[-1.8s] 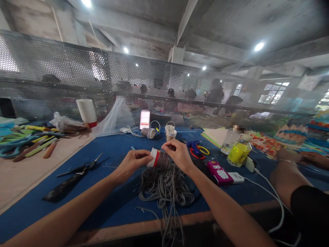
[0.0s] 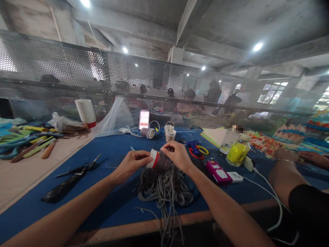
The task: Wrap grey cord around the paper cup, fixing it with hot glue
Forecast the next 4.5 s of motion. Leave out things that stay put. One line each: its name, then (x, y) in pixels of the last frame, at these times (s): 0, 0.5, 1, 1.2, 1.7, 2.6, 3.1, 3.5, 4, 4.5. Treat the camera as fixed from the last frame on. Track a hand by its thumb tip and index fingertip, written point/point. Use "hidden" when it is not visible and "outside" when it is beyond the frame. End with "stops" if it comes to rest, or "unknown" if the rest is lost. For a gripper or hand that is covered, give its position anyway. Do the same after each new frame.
cord-wrapped paper cup with red stripe: (158, 160) (158, 160) (159, 160) (159, 160) (159, 161) (159, 161) (160, 159) (156, 152) stops
left hand: (153, 158)/(156, 158) (154, 159)/(157, 158) (154, 159)/(157, 158) (154, 159)/(157, 159) (154, 159)/(157, 159) (154, 159)/(157, 158) (153, 158)/(156, 156) (149, 151)/(152, 151) (147, 148)/(152, 149) (147, 150)/(150, 152)
right hand: (162, 149)/(162, 151) (162, 149)/(162, 151) (162, 149)/(162, 151) (162, 149)/(162, 151) (162, 150)/(162, 151) (162, 149)/(162, 151) (167, 142)/(164, 143) (164, 145)/(163, 147) (162, 148)/(163, 143) (161, 152)/(160, 141)

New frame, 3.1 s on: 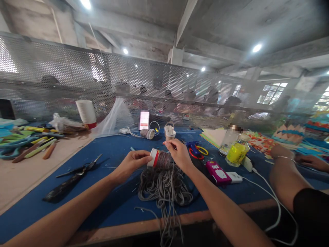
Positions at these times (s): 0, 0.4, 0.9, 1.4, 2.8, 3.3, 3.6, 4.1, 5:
cord-wrapped paper cup with red stripe: (159, 159) (156, 153) (156, 152) (154, 151) (150, 143) (150, 145) (149, 144) stops
blue hot glue gun: (193, 148) (193, 148) (193, 148) (193, 148) (192, 147) (191, 147) (197, 141) (196, 130) (163, 150)
left hand: (153, 158)/(156, 157) (149, 152)/(152, 151) (147, 148)/(152, 149) (147, 151)/(149, 152) (144, 147)/(145, 146) (145, 148)/(147, 148) (143, 147)/(145, 147) (142, 146)/(144, 145) (142, 146)/(144, 144)
right hand: (167, 143)/(164, 144) (164, 145)/(163, 148) (162, 148)/(163, 144) (160, 152)/(160, 141) (192, 145)/(195, 144) (193, 149)/(195, 149) (197, 143)/(199, 143) (190, 132)/(189, 135) (161, 158)/(162, 158)

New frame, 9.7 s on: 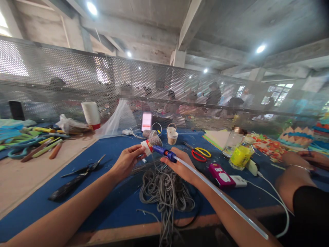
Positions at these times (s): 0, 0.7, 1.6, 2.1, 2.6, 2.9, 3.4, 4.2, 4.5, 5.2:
blue hot glue gun: (165, 153) (165, 152) (165, 153) (164, 153) (165, 151) (175, 142) (165, 153) stops
right hand: (164, 159)/(171, 162) (164, 159)/(171, 161) (163, 160)/(170, 162) (163, 160)/(171, 162) (163, 159)/(168, 160) (172, 148)/(172, 149) (162, 161)/(167, 160) (163, 159)/(171, 162) stops

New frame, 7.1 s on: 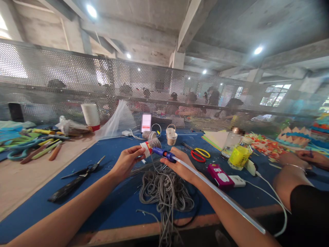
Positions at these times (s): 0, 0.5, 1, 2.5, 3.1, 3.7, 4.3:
blue hot glue gun: (164, 154) (164, 154) (164, 154) hidden (191, 146) (195, 149) (195, 149)
left hand: (146, 150)/(147, 148) (145, 149)/(146, 148) (143, 148)/(145, 147) (141, 148)/(143, 146) (144, 149)/(145, 148) (148, 150)/(149, 147) (151, 154)/(152, 149)

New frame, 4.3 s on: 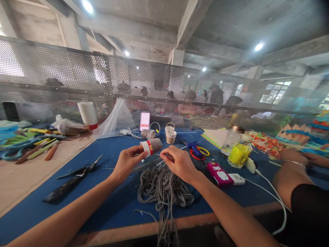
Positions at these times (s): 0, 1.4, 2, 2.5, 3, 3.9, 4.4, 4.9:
cord-wrapped paper cup with red stripe: (151, 147) (161, 160) (161, 161) (161, 162) (161, 164) (162, 167) (162, 166) (161, 163)
left hand: (149, 153)/(150, 148) (155, 163)/(158, 161) (156, 164)/(158, 161) (156, 165)/(159, 163) (156, 166)/(158, 165) (156, 167)/(159, 166) (156, 167)/(160, 165) (155, 165)/(157, 164)

